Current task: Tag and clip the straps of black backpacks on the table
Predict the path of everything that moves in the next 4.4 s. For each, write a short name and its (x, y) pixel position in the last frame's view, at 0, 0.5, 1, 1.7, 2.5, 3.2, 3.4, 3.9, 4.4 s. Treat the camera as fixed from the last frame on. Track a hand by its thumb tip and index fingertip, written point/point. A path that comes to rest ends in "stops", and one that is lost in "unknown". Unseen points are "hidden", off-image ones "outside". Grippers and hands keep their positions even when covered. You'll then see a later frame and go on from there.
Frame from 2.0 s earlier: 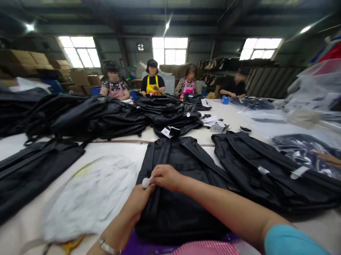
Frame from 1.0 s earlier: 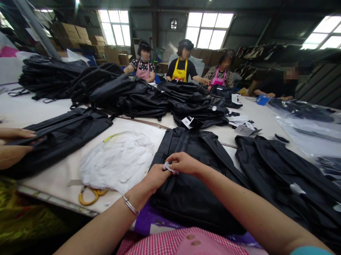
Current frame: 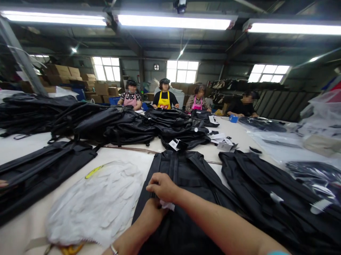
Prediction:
black backpack: (184, 209) (183, 202) (185, 202) (183, 201) (187, 198) (189, 206) (188, 207) (193, 205) (205, 216)
white serrated strap tie: (167, 205) (162, 195) (162, 192) (162, 191) (162, 192) (163, 193) (164, 194) (169, 196) (169, 196)
left hand: (167, 204)/(168, 208) (166, 199)/(167, 203) (162, 195)/(163, 198) (159, 187)/(158, 202) (162, 188)/(158, 203) (165, 189)/(160, 202) (166, 191)/(160, 199) (212, 199)/(208, 192) (206, 149)/(211, 152)
right hand: (148, 189)/(150, 191) (164, 193)/(167, 202) (164, 194)/(166, 203) (167, 190)/(168, 201) (166, 191)/(169, 201) (167, 192)/(169, 202) (203, 177)/(202, 175) (217, 175)/(224, 178) (218, 150)/(216, 156)

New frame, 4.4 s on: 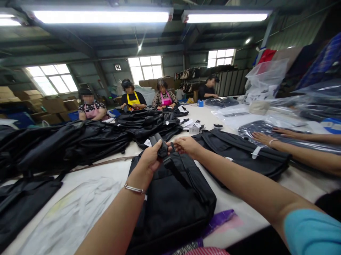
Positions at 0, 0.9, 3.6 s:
right hand: (173, 139)/(173, 145) (175, 174)/(181, 168) (173, 162)/(174, 170)

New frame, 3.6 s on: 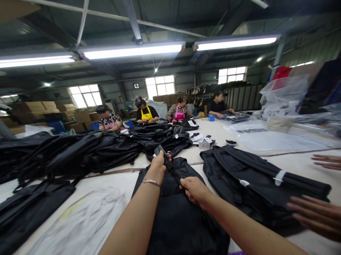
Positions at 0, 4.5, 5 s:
black backpack: (176, 212) (180, 219) (174, 217)
right hand: (180, 178)/(181, 187) (186, 191)/(184, 194) (187, 189)/(185, 190)

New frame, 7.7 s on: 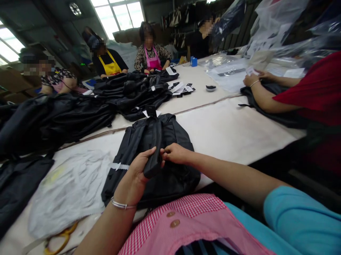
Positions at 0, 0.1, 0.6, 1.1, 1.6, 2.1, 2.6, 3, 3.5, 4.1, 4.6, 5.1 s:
black backpack: (152, 159) (152, 159) (149, 162) (149, 161) (150, 154) (150, 150) (151, 153) (148, 153) (144, 158) (153, 156) (150, 155) (145, 158)
white serrated strap tie: hidden hidden hidden hidden hidden hidden hidden hidden (155, 138) (186, 158) (177, 161) (178, 167)
right hand: (162, 157)/(166, 161) (161, 158)/(167, 163) (161, 152)/(156, 134) (163, 155)/(160, 155) (177, 117)/(175, 115) (162, 105)/(160, 103) (100, 165)/(96, 169) (99, 170)/(103, 170) (161, 129)/(156, 129) (172, 158)/(172, 158) (161, 157)/(162, 161) (158, 155)/(165, 157)

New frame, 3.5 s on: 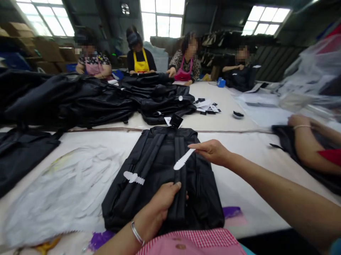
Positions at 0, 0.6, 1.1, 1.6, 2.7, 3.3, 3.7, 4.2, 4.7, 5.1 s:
black backpack: (164, 177) (180, 182) (178, 181) (171, 183) (164, 185) (166, 184) (165, 184) (165, 183) (164, 183) (167, 181)
white serrated strap tie: (184, 159) (210, 197) (199, 197) (207, 208) (187, 181) (176, 182) (179, 179) (179, 182) (181, 183) (176, 181)
left hand: (182, 182)/(184, 190) (184, 183)/(188, 189) (190, 185)/(189, 191) (189, 188)/(187, 189) (183, 189)/(184, 189) stops
right hand: (195, 152)/(188, 148) (204, 194)/(203, 194) (188, 185)/(191, 193) (186, 184)/(193, 188) (198, 189)/(187, 181) (173, 185)/(174, 187) (178, 182)/(180, 186) (177, 185)/(172, 182) (175, 182)/(174, 182) (172, 168)/(173, 170)

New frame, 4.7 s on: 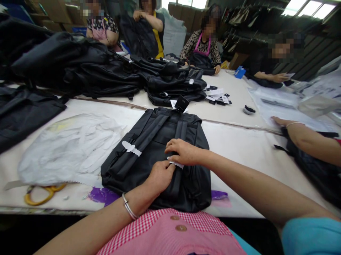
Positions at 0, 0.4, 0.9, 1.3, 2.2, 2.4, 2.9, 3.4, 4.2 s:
black backpack: (160, 157) (163, 156) (168, 156) (170, 156) (167, 156) (167, 156) (169, 157) (171, 167) (157, 174)
left hand: (175, 164)/(177, 170) (177, 164)/(178, 172) (182, 165)/(181, 169) (183, 168)/(183, 167) (177, 160)/(175, 167) (178, 161)/(175, 165) (188, 157)/(187, 161) (135, 178)/(148, 166) (120, 178)/(130, 159)
right hand: (170, 159)/(169, 158) (169, 146)/(171, 148) (180, 158)/(184, 166) (185, 161)/(189, 166) (181, 158)/(181, 163) (185, 156)/(188, 165) (188, 158)/(193, 166) (200, 205)/(185, 186) (177, 210)/(166, 190)

